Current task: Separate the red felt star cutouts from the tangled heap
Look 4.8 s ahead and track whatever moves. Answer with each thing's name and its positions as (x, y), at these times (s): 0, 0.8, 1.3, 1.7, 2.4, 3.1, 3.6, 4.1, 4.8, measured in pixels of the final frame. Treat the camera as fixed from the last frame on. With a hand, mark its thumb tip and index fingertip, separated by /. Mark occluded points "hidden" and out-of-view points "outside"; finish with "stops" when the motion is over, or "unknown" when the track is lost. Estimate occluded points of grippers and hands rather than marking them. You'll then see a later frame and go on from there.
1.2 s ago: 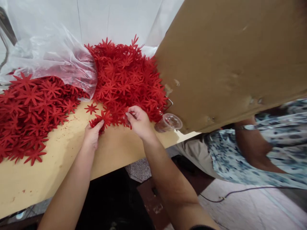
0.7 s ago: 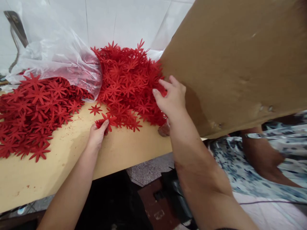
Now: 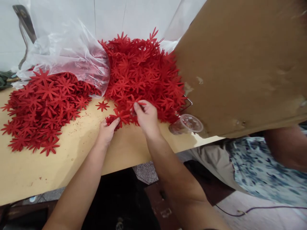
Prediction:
left hand: (122, 117)/(118, 122) (118, 114)/(118, 120) (120, 116)/(116, 121) (121, 116)/(118, 119) (123, 117)/(120, 121) (123, 117)/(119, 122) (126, 119)/(119, 123) (124, 120)/(119, 121) (106, 110)/(120, 113)
right hand: (135, 103)/(134, 105) (120, 115)/(119, 115) (148, 105)/(147, 96) (121, 117)/(119, 115) (121, 118)/(121, 117) (144, 107)/(143, 98) (123, 119)/(125, 117) (145, 105)/(145, 98) (130, 112)/(130, 105)

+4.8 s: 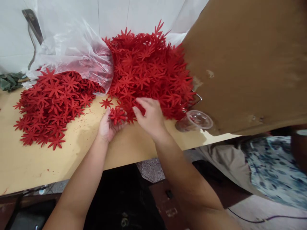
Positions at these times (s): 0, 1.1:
left hand: (109, 106)/(123, 109) (123, 114)/(119, 112)
right hand: (133, 108)/(133, 101) (120, 116)/(122, 114)

